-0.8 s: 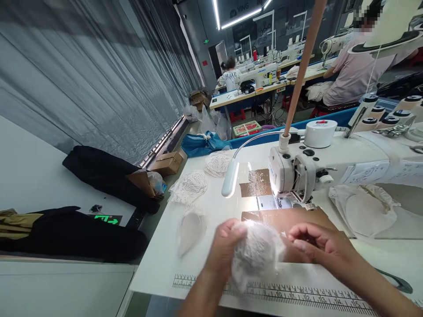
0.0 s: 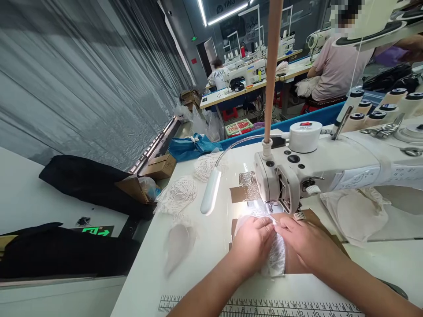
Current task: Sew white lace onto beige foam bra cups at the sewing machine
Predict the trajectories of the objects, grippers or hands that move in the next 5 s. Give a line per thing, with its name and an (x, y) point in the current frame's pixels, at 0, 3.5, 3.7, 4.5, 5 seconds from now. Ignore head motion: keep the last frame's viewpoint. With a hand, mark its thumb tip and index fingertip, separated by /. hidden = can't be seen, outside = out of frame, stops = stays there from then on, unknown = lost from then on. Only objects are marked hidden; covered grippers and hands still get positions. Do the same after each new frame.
beige foam bra cup with white lace: (266, 242) (186, 241) stops
beige foam bra cup with white lace: (179, 247) (264, 287) outside (253, 308) outside
left hand: (275, 232)/(279, 231) (225, 287)/(235, 287) outside/(250, 276) (220, 273)/(240, 270) outside/(263, 306)

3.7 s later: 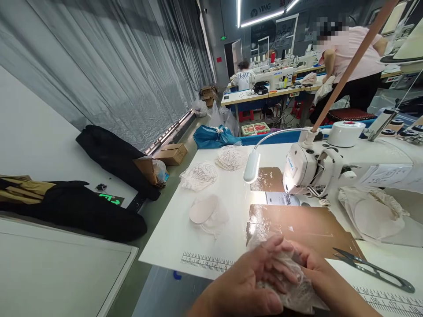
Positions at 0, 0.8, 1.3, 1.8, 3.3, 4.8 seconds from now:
beige foam bra cup with white lace: (288, 276) (273, 263) (284, 279) (285, 281) (291, 278) (277, 210)
left hand: (276, 300)/(278, 235) (243, 236)/(256, 242) (288, 296)/(282, 264) (275, 292)/(277, 282) (287, 249)/(280, 260) (284, 208)/(291, 203)
right hand: (282, 265)/(278, 261) (294, 260)/(283, 261) (284, 265)/(285, 278) (286, 258)/(297, 277) (292, 244)/(297, 256) (311, 217)/(288, 205)

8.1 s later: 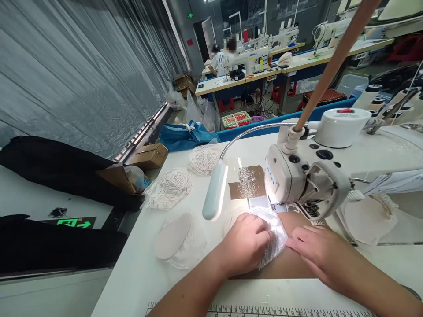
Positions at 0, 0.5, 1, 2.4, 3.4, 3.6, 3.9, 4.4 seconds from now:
beige foam bra cup with white lace: (262, 236) (259, 234) (256, 232) (251, 209) (249, 209) (251, 211) (263, 244) (263, 242)
left hand: (266, 243)/(274, 240) (272, 247)/(282, 238) (274, 247)/(283, 238) (265, 219)/(274, 214) (260, 216)/(272, 207) (261, 219)/(269, 208) (269, 228)/(270, 220) (272, 233)/(274, 225)
right hand: (302, 247)/(290, 252) (305, 250)/(292, 254) (303, 244)/(287, 246) (296, 227)/(274, 216) (293, 227)/(274, 219) (293, 226)/(275, 218) (293, 230)/(278, 227) (292, 238)/(278, 237)

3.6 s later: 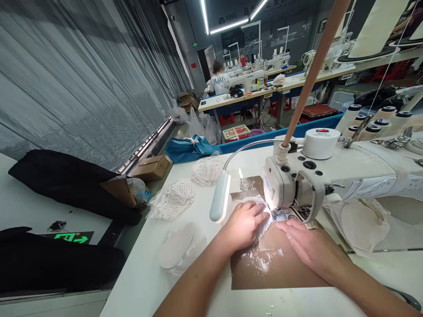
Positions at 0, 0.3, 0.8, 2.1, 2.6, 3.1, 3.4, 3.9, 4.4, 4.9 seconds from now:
beige foam bra cup with white lace: (253, 219) (266, 252) (266, 250) (263, 234) (258, 225) (256, 220) stops
left hand: (263, 227)/(270, 216) (270, 235)/(272, 227) (274, 241)/(276, 233) (266, 239)/(277, 227) (271, 231)/(275, 221) (270, 241)/(272, 229) (272, 251)/(266, 239) (265, 239)/(260, 243) (267, 243)/(262, 244) (273, 244)/(279, 231)
right hand: (294, 233)/(276, 226) (294, 237)/(279, 235) (293, 245)/(281, 246) (295, 237)/(276, 227) (294, 237)/(276, 227) (295, 235)/(277, 225) (294, 238)/(278, 233) (292, 242)/(273, 233) (293, 243)/(273, 238) (300, 243)/(278, 235)

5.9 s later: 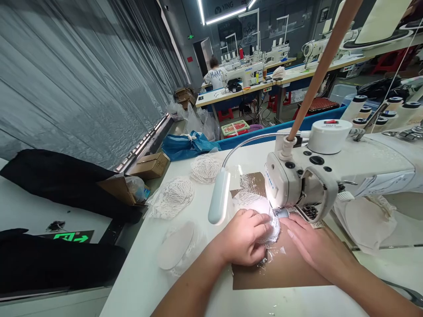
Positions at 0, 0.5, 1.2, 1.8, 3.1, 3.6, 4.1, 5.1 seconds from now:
beige foam bra cup with white lace: (180, 248) (180, 248) (180, 248) (180, 248) (180, 248) (180, 248) (205, 288) (278, 266)
beige foam bra cup with white lace: (256, 217) (255, 217) (255, 217) (253, 216) (250, 205) (240, 206) (233, 199) (233, 199)
left hand: (265, 247)/(273, 232) (275, 245)/(275, 239) (278, 251)/(281, 237) (275, 230)/(277, 218) (264, 218)/(267, 210) (247, 214)/(245, 202) (188, 277)/(189, 272) (283, 240)/(268, 226)
right hand: (299, 231)/(282, 221) (287, 234)/(287, 244) (297, 241)/(280, 235) (301, 234)/(279, 223) (297, 233)/(278, 223) unknown

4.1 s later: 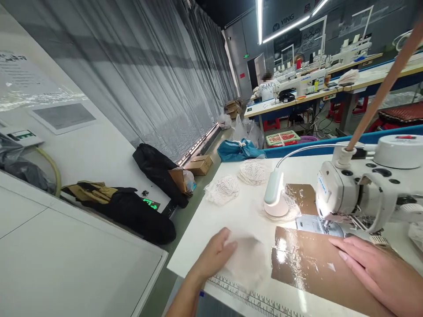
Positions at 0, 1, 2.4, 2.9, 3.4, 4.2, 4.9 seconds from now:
beige foam bra cup with white lace: (247, 259) (322, 272) (311, 259) (308, 251) (306, 248) stops
left hand: (236, 243)/(235, 242) (332, 244)/(315, 231) (318, 244)/(325, 227) (328, 261)/(328, 243) (321, 255)/(321, 242) (317, 243)/(328, 240) (318, 243)/(329, 233)
right hand: (343, 253)/(326, 239) (339, 262)/(351, 278) (338, 245)/(327, 232) (353, 243)/(336, 235) unknown

